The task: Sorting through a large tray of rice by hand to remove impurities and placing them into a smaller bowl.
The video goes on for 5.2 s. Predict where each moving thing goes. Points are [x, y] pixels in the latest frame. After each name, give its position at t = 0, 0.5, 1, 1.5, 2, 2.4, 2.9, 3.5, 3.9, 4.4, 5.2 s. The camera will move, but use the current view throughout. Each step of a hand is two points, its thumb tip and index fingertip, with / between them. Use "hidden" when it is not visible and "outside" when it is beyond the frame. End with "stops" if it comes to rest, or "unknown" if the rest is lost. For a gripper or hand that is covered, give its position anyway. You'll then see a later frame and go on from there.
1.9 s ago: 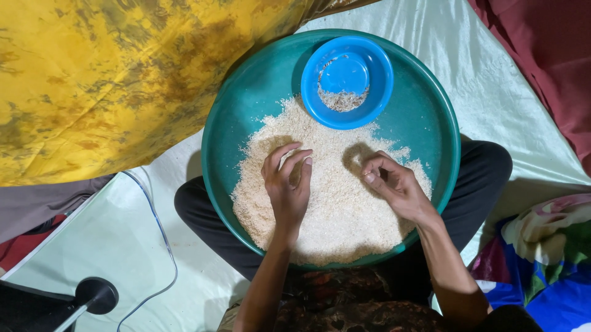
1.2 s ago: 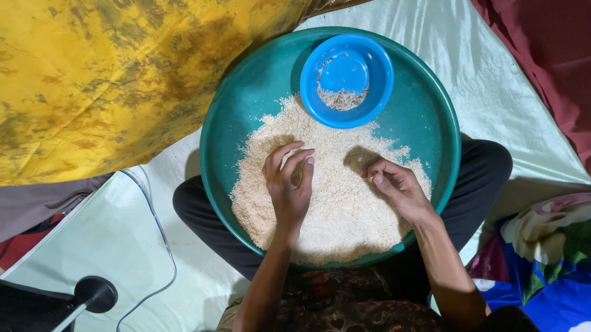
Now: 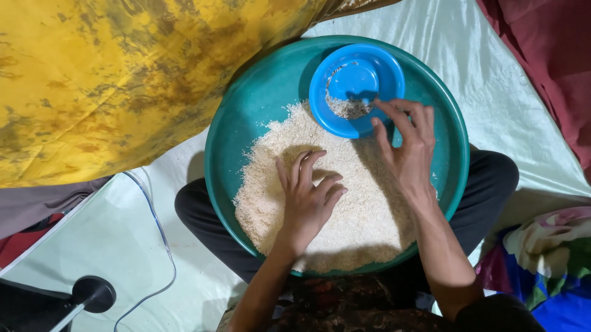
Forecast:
left hand: [347, 188]/[340, 181] [347, 183]/[340, 178] [346, 182]/[341, 182] [345, 182]/[342, 182] [345, 181]/[344, 176] [346, 180]/[344, 173] [347, 180]/[345, 172] [342, 151]/[338, 155] [328, 165]/[326, 148] [318, 199]/[316, 186] [298, 225]/[295, 213]
right hand: [375, 117]/[375, 103] [355, 183]/[350, 178] [354, 187]/[352, 181] [351, 186]/[350, 179] [367, 192]/[362, 188] [373, 190]/[367, 189] [367, 195]/[366, 191] [369, 132]/[369, 129] [371, 149]/[376, 133] [361, 196]/[358, 189] [351, 223]/[327, 206]

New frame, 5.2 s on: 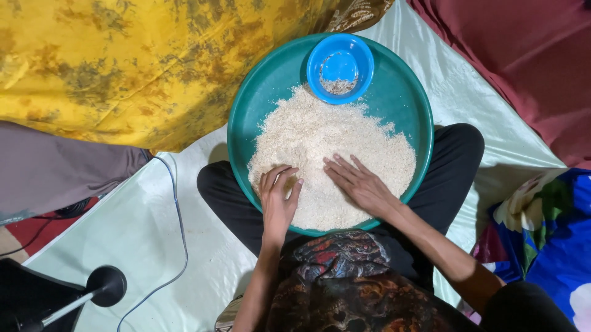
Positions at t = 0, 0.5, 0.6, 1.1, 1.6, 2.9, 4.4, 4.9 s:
pile of white rice: [331, 160] [330, 161] [330, 161] [328, 154] [334, 146] [332, 140] [321, 148] [326, 153]
left hand: [301, 179]/[299, 169] [313, 191]/[290, 165] [318, 188]/[288, 163] [290, 158]/[285, 142] [260, 169]/[271, 162] [249, 193]/[251, 173] [279, 173]/[276, 156] [342, 156]/[332, 130]
right hand: [346, 185]/[325, 168] [367, 176]/[365, 156] [367, 181]/[373, 156] [354, 163]/[342, 153] [320, 184]/[320, 168] [315, 166]/[300, 152] [358, 144]/[356, 130] [359, 143]/[352, 130]

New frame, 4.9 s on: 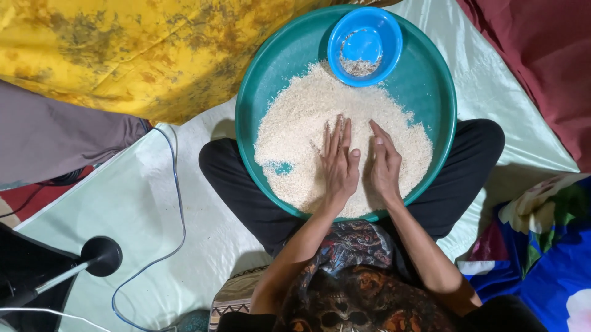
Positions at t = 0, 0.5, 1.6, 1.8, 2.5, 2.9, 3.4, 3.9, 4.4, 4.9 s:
left hand: [358, 148]/[349, 118] [315, 140]/[318, 128] [303, 132]/[313, 127] [302, 131]/[312, 127] [302, 127]/[311, 122] [317, 123]/[316, 126] [320, 128]/[319, 125] [319, 126]/[319, 127] [317, 126]/[318, 128] [318, 117]/[321, 120]
right hand: [379, 136]/[371, 121] [372, 131]/[372, 126] [332, 121]/[332, 121] [332, 123]/[333, 121] [349, 130]/[345, 130] [369, 84]/[369, 83] [366, 78]/[367, 83] [356, 117]/[355, 120] [358, 115]/[357, 116] [361, 115]/[360, 114]

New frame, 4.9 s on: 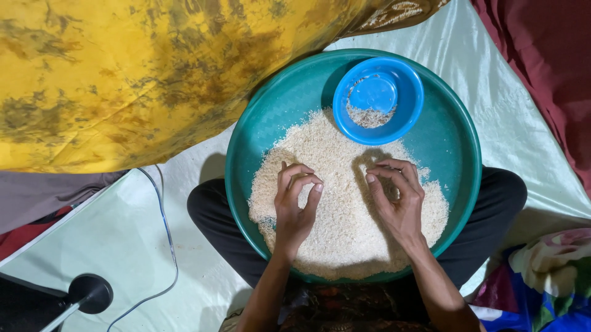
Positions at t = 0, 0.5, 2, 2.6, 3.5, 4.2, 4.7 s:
left hand: [320, 183]/[323, 184] [376, 127]/[368, 131] [310, 222]/[311, 218] [310, 222]/[311, 217] [312, 217]/[315, 213] [341, 167]/[348, 158] [328, 191]/[326, 183]
right hand: [368, 176]/[368, 174] [406, 161]/[404, 160] [338, 219]/[337, 217] [337, 221]/[335, 218] [350, 223]/[346, 226] [388, 141]/[385, 139] [401, 195]/[403, 177]

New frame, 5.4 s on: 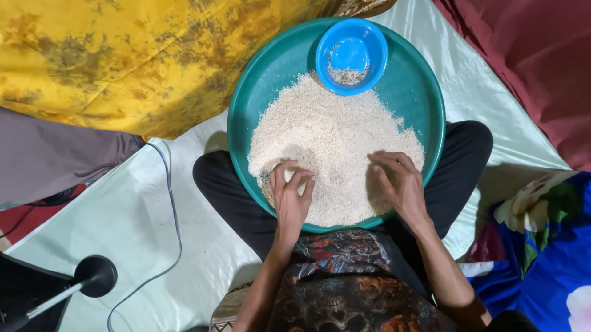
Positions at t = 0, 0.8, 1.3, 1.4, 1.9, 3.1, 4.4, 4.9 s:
left hand: [315, 177]/[314, 176] [319, 175]/[316, 168] [317, 172]/[315, 165] [317, 171]/[316, 165] [317, 162]/[317, 160] [305, 161]/[308, 160] [296, 167]/[296, 165] [305, 160]/[306, 158]
right hand: [374, 168]/[371, 157] [353, 165]/[345, 159] [375, 167]/[366, 156] [364, 166]/[356, 158] [349, 162]/[348, 160] [350, 158]/[349, 154] [363, 136]/[358, 138] [356, 141]/[353, 142]

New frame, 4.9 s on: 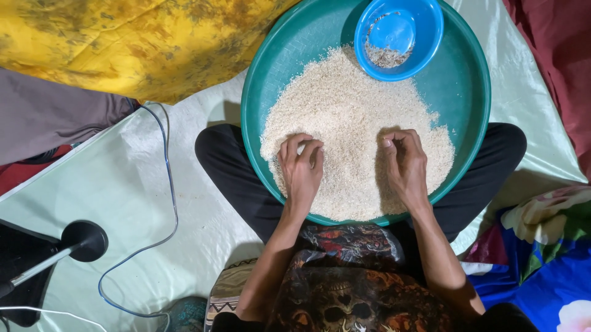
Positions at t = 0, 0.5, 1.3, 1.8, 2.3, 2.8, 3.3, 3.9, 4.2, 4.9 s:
left hand: [322, 148]/[324, 147] [299, 158]/[300, 156] [399, 86]/[402, 84] [352, 99]/[355, 94] [298, 158]/[298, 155] [297, 161]/[298, 156] [295, 163]/[296, 159] stops
right hand: [386, 138]/[382, 137] [376, 145]/[372, 145] [429, 82]/[428, 84] [402, 109]/[402, 108] [331, 171]/[329, 168] [330, 170]/[331, 170] [333, 170]/[334, 171] [331, 169]/[328, 169] [343, 166]/[336, 166] [328, 168]/[327, 168]

